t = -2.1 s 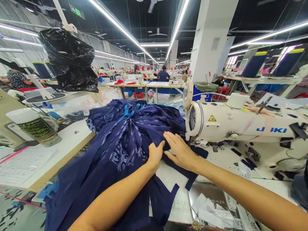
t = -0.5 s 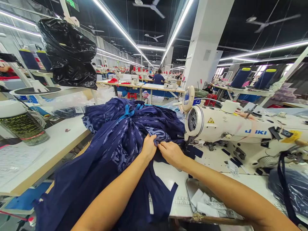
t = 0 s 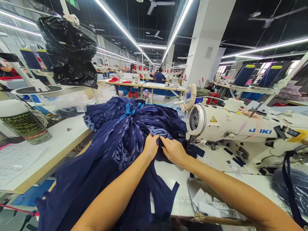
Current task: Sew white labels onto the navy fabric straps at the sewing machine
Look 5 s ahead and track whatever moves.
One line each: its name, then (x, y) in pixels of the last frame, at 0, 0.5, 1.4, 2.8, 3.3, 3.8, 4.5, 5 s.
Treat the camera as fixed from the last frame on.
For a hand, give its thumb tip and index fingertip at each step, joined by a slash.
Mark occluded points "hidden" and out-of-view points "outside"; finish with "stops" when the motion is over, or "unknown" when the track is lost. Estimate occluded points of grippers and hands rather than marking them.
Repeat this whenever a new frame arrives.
bundle of navy garments tied with blue ribbon: (126, 141) (126, 141) (126, 140) (127, 145) (128, 145) (129, 141) (135, 133) (145, 132)
left hand: (160, 135)/(158, 132) (160, 135)/(158, 130) (160, 135)/(159, 132) (165, 138)/(164, 134) (165, 137)/(164, 134) (168, 138)/(167, 136) (183, 153)/(178, 151) (188, 156)/(189, 154)

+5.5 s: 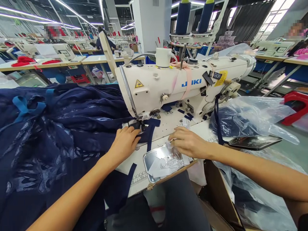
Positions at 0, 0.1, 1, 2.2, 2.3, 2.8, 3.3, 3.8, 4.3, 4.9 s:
bundle of navy garments tied with blue ribbon: (44, 142) (41, 143) (15, 153) (23, 145) (25, 142) (40, 136) (38, 142) (36, 145) (40, 145) (42, 141)
white label: (174, 142) (174, 137) (135, 143) (136, 141) (136, 141) hidden hidden hidden hidden hidden
small navy fabric piece: hidden hidden hidden hidden hidden hidden (156, 127) (149, 134) stops
left hand: (139, 137)/(142, 132) (138, 137)/(141, 132) (138, 139)/(137, 144) (142, 139)/(140, 140) (142, 140)/(141, 141) (142, 132)/(143, 136) (144, 137)/(143, 141) (142, 139)/(144, 137) stops
right hand: (175, 145)/(174, 148) (175, 135)/(171, 138) (141, 136)/(137, 137) (138, 134)/(141, 137) (139, 135)/(142, 138) (168, 109)/(166, 112) (159, 128)/(158, 131) (151, 132)/(151, 136) (152, 137)/(150, 137) (154, 136)/(147, 137)

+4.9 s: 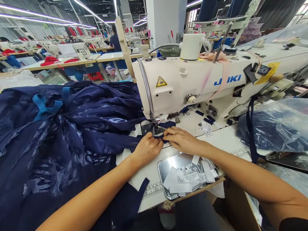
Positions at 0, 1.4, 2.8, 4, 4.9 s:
small navy fabric piece: (163, 137) (159, 134) (159, 129) stops
left hand: (159, 142)/(160, 142) (152, 151)/(159, 149) (154, 144)/(160, 144) (140, 135)/(144, 134) (158, 136)/(157, 138)
right hand: (170, 141)/(162, 141) (165, 139)/(161, 139) (166, 130)/(158, 131) (163, 139)/(159, 132) (163, 135)/(158, 136)

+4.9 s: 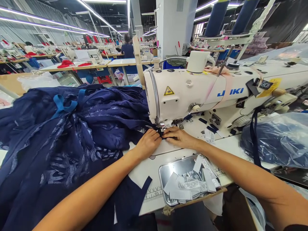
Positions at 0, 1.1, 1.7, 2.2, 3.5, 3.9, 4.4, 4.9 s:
left hand: (161, 140)/(160, 142) (145, 136)/(149, 136) (151, 143)/(160, 141) (152, 143)/(161, 140) (154, 138)/(151, 137) (152, 134)/(154, 131) stops
right hand: (167, 139)/(161, 139) (166, 141)/(163, 142) (165, 142)/(162, 141) (166, 142)/(162, 140) (163, 137)/(164, 129) (175, 140)/(171, 137) (173, 140)/(169, 141) (172, 141)/(168, 140)

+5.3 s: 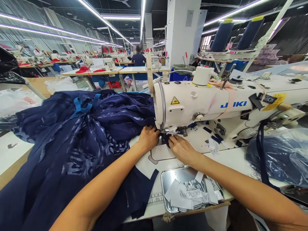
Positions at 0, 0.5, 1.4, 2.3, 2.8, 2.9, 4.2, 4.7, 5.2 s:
bundle of navy garments tied with blue ribbon: (86, 140) (83, 138) (80, 153) (78, 145) (92, 138) (95, 140) (75, 144) (68, 146) (67, 147)
white label: hidden hidden hidden hidden hidden hidden (203, 179) (158, 157) (155, 153)
left hand: (158, 135)/(158, 135) (156, 136)/(157, 136) (85, 178)/(106, 168) (130, 200)/(122, 199) (115, 188)/(127, 190) (120, 186)/(134, 188) (163, 151)/(161, 153) (160, 151)/(159, 152) (159, 152)/(158, 154)
right hand: (174, 146)/(170, 143) (179, 140)/(173, 138) (175, 148)/(174, 143) (132, 116)/(134, 118) (147, 151)/(146, 148) (162, 156)/(159, 155) (207, 169)/(212, 174) (170, 150)/(160, 154) (168, 145)/(160, 143)

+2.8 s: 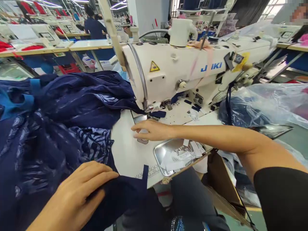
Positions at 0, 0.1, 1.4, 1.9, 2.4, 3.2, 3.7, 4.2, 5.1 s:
bundle of navy garments tied with blue ribbon: (46, 138) (48, 139) (12, 155) outside outside (7, 145) (28, 138) (27, 141) (25, 142)
white label: hidden hidden (190, 143) (146, 137) (141, 135) (141, 137) hidden hidden hidden
small navy fabric piece: hidden hidden hidden hidden hidden hidden hidden (163, 123) (154, 127)
left hand: (104, 183)/(120, 178) (109, 179)/(126, 174) (150, 130)/(148, 133) (147, 131)/(146, 133) (146, 132)/(145, 135) (145, 133)/(143, 134) (152, 129)/(151, 134) (150, 134)/(148, 138) (150, 131)/(152, 130)
right hand: (133, 136)/(131, 134) (150, 136)/(147, 136) (192, 134)/(196, 138) (157, 126)/(147, 134) (154, 123)/(145, 123) (156, 125)/(155, 125) (174, 101)/(171, 104) (162, 121)/(162, 118) (155, 124)/(159, 129)

